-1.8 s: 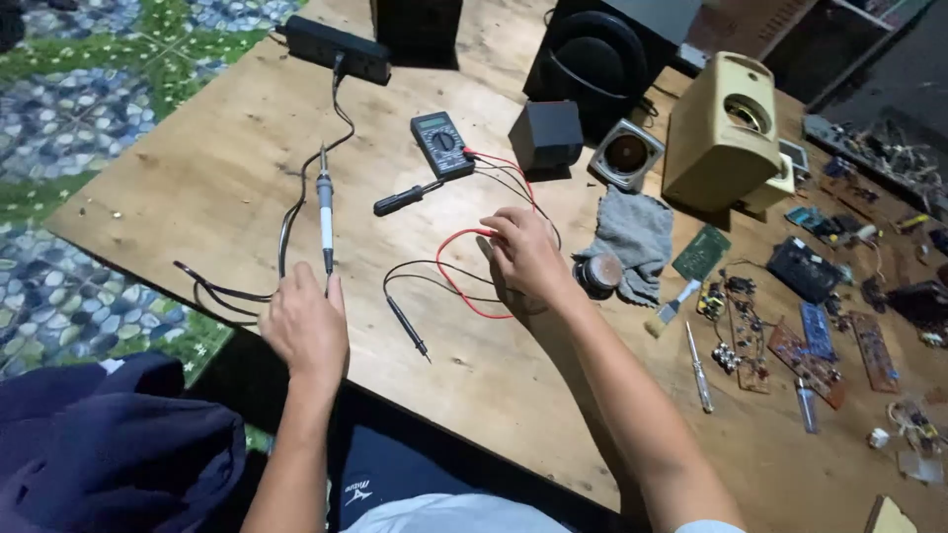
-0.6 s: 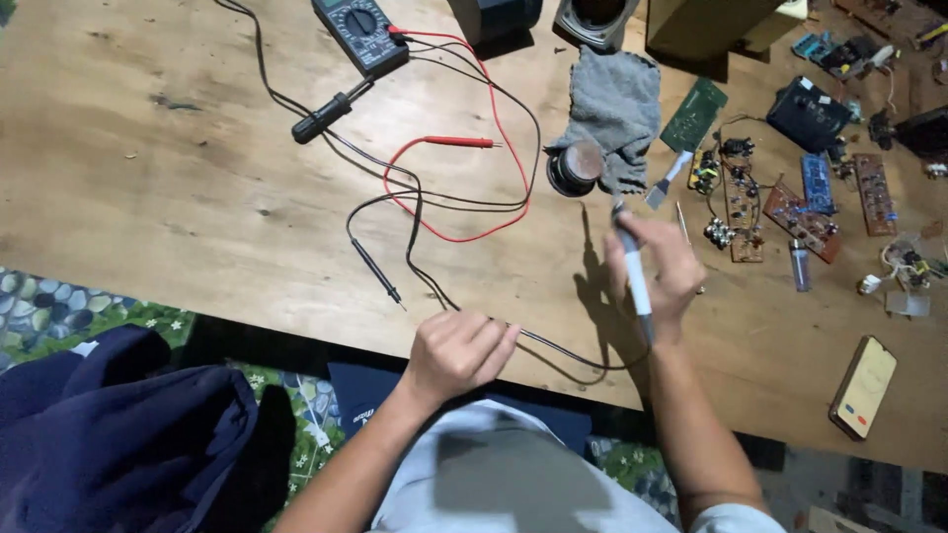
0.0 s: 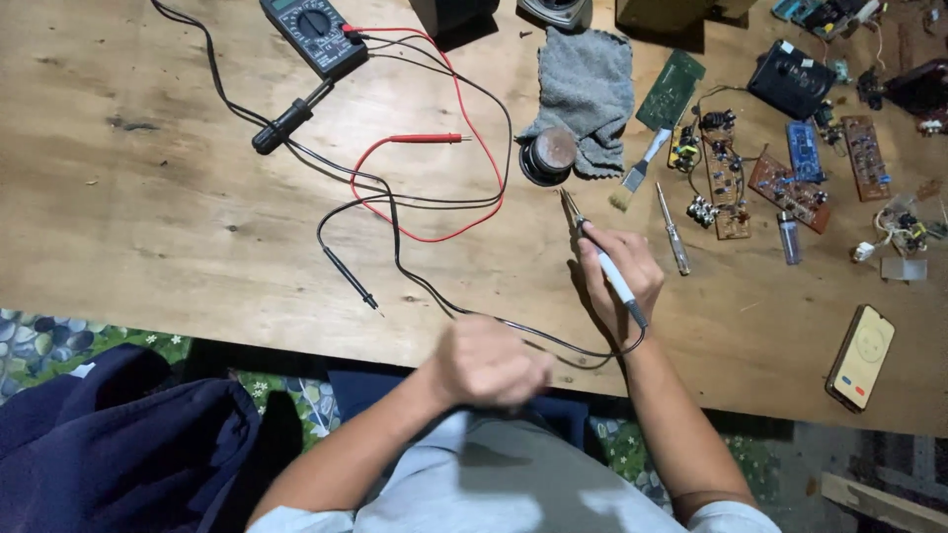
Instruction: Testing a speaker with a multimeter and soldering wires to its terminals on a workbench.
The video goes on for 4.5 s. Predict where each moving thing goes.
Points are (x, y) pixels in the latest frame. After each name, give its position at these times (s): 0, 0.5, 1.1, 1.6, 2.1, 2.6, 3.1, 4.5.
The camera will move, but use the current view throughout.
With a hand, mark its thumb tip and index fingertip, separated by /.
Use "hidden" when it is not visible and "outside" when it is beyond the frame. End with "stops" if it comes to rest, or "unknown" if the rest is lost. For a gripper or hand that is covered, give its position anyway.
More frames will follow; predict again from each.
white and grey soldering iron: (604, 261) (599, 258) (637, 238) (631, 238) (636, 243) (642, 229) (636, 221) (631, 230)
left hand: (544, 357)/(508, 383) (610, 438)/(590, 449) (639, 336)/(633, 333) (553, 153)/(560, 126) (565, 136)/(547, 138) (548, 116)/(542, 131) (545, 109)/(534, 134) (539, 98)/(532, 135)
right hand: (583, 239)/(586, 226) (581, 239)/(585, 227) (618, 217)/(616, 210) (611, 212)/(608, 205) (626, 217)/(616, 215) (630, 204)/(619, 201) (620, 199)/(613, 192) (618, 210)/(614, 202)

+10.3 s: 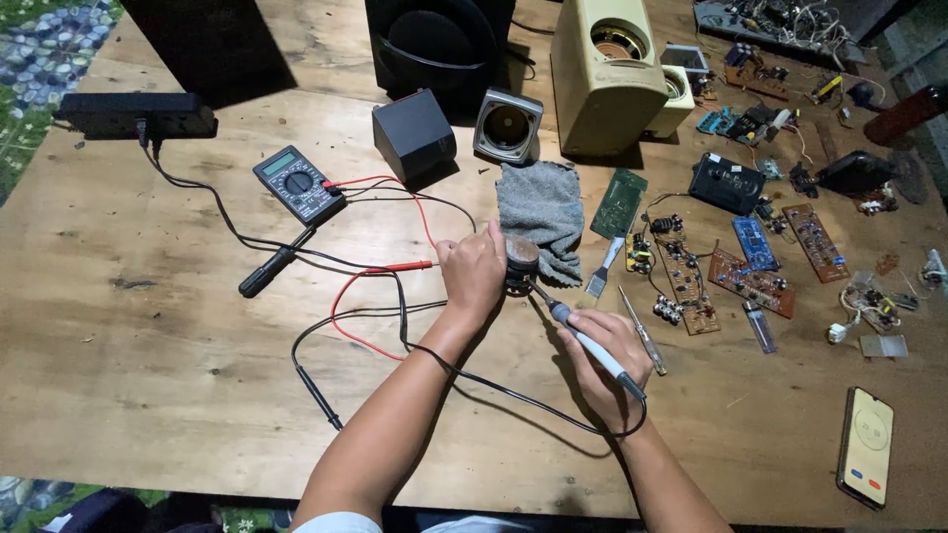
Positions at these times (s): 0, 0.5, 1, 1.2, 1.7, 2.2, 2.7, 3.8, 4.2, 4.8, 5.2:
left hand: (495, 224)/(493, 247) (496, 225)/(494, 248) (498, 225)/(494, 250) (523, 234)/(506, 243) (535, 249)/(530, 241) (530, 253)/(531, 245) (523, 246)/(529, 243) stops

